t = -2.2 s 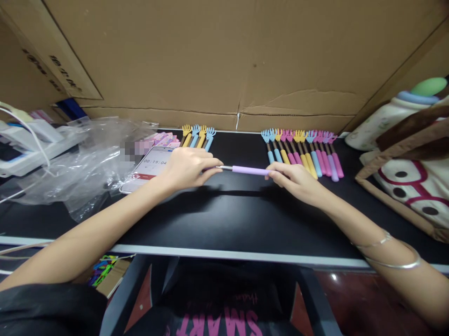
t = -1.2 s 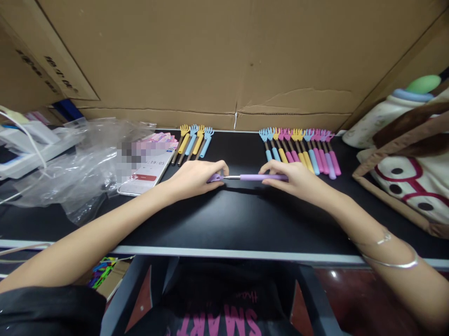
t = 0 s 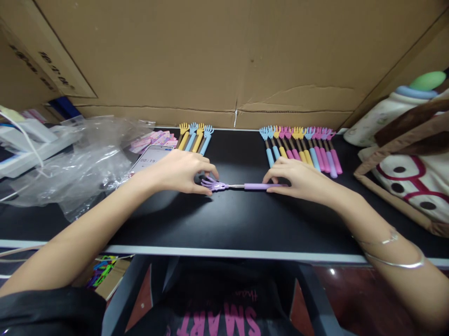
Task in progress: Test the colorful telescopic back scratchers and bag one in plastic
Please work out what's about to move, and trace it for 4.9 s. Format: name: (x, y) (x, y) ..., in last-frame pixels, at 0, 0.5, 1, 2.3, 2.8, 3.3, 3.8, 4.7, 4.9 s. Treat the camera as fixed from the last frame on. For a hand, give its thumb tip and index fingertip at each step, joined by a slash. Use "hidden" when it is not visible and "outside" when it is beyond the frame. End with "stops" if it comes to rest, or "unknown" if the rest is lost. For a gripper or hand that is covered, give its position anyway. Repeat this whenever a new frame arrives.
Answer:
purple telescopic back scratcher: (246, 187) (245, 186) (245, 185) (245, 184) (246, 185) (244, 185) (251, 185) (263, 178) (267, 181)
left hand: (212, 192)/(214, 179) (208, 189)/(212, 178) (207, 190)/(212, 180) (207, 189)/(211, 178) (209, 186)/(214, 176) (214, 175)/(220, 165) (220, 176)/(227, 164) (222, 184)/(230, 177) (222, 185)/(230, 177)
right hand: (266, 188)/(266, 185) (266, 188)/(266, 185) (265, 186)/(264, 184) (266, 188)/(264, 184) (264, 186)/(260, 183) (259, 194)/(246, 186) (257, 188)/(246, 180) (270, 195)/(256, 176) (282, 207)/(262, 176)

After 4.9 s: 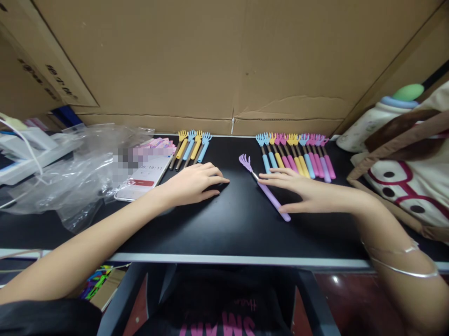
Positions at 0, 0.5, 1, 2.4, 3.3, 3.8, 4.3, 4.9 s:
purple telescopic back scratcher: (263, 187) (261, 186) (255, 180) (254, 157) (254, 155) stops
right hand: (278, 212)/(258, 181) (280, 219)/(258, 182) (267, 211)/(251, 177) (255, 174)/(249, 159) (256, 177)/(249, 160) (256, 175)/(250, 159) (257, 173)/(252, 163) (253, 177)/(249, 166)

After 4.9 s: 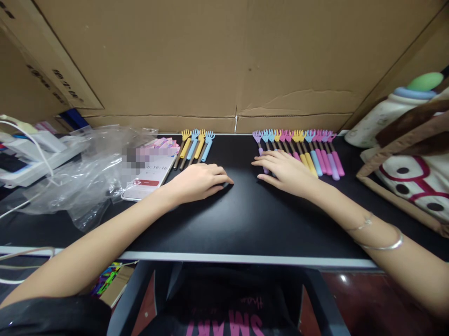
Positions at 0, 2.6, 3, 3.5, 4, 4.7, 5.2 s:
right hand: (258, 175)/(253, 164) (248, 200)/(239, 185) stops

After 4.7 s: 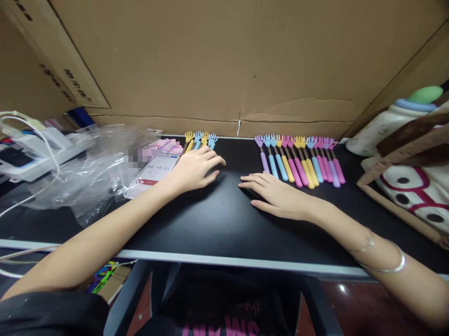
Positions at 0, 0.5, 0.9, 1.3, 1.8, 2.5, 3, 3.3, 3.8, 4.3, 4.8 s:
blue back scratcher with metal shaft: (209, 145) (207, 152) (214, 157) (230, 174) (245, 201) (232, 203) (222, 196) (218, 194) (214, 190) (214, 184) (217, 181)
blue handle sleeve: (212, 147) (211, 152) (218, 159) (236, 172) (247, 182) (253, 190) (258, 191) (261, 197) (269, 198) (275, 192) (277, 192)
left hand: (219, 171)/(222, 165) (211, 168)/(210, 156) (218, 173)/(219, 164) (234, 189)/(237, 183) (243, 207)/(249, 205) (242, 207)/(239, 201) (233, 200)/(231, 195) (221, 195)/(223, 193) (219, 191)/(221, 189) (224, 184)/(223, 181) (229, 180)/(228, 176)
right hand: (251, 203)/(240, 188) (249, 203)/(239, 188) (249, 201)/(240, 189) (252, 187)/(244, 180) (252, 187)/(247, 184) (257, 184)/(253, 188) (263, 187)/(254, 191) (264, 193)/(258, 194) (269, 200)/(269, 197) (274, 194)/(276, 190) (273, 191)/(277, 190)

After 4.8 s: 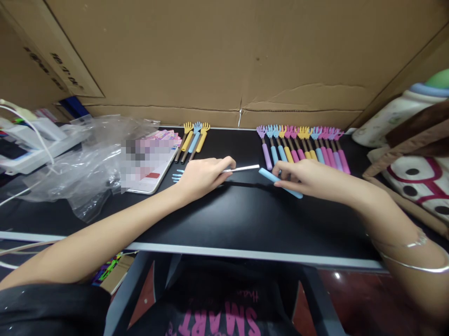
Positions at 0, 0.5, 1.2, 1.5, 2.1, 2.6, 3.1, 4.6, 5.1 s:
blue handle sleeve: (281, 183) (279, 180) (278, 175) (278, 174) (278, 172) (278, 172) (278, 172) (273, 177) (271, 171)
right hand: (275, 183)/(279, 182) (276, 182)/(278, 180) (279, 176)/(278, 173) (278, 175)/(278, 173) (277, 173)/(277, 172) (277, 174)/(279, 172) (277, 174)/(279, 171) (271, 179)/(272, 177) (271, 175)/(273, 182)

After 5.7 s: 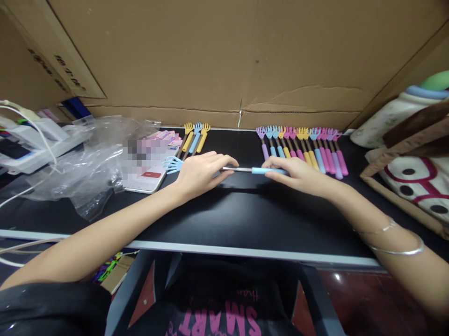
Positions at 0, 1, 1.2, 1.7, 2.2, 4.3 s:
blue back scratcher with metal shaft: (220, 168) (219, 166) (223, 166) (228, 164) (229, 166) (225, 190)
blue handle sleeve: (271, 172) (268, 175) (273, 171) (291, 165) (286, 171) (267, 189)
left hand: (232, 170)/(232, 166) (233, 170)/(235, 166) (229, 168)/(227, 163) (219, 165)/(215, 164) (220, 167)/(213, 167) unknown
right hand: (264, 174)/(264, 175) (259, 177)/(260, 181) (266, 176)/(267, 176) (283, 171)/(283, 175) (279, 171)/(279, 183) (258, 190)/(265, 200)

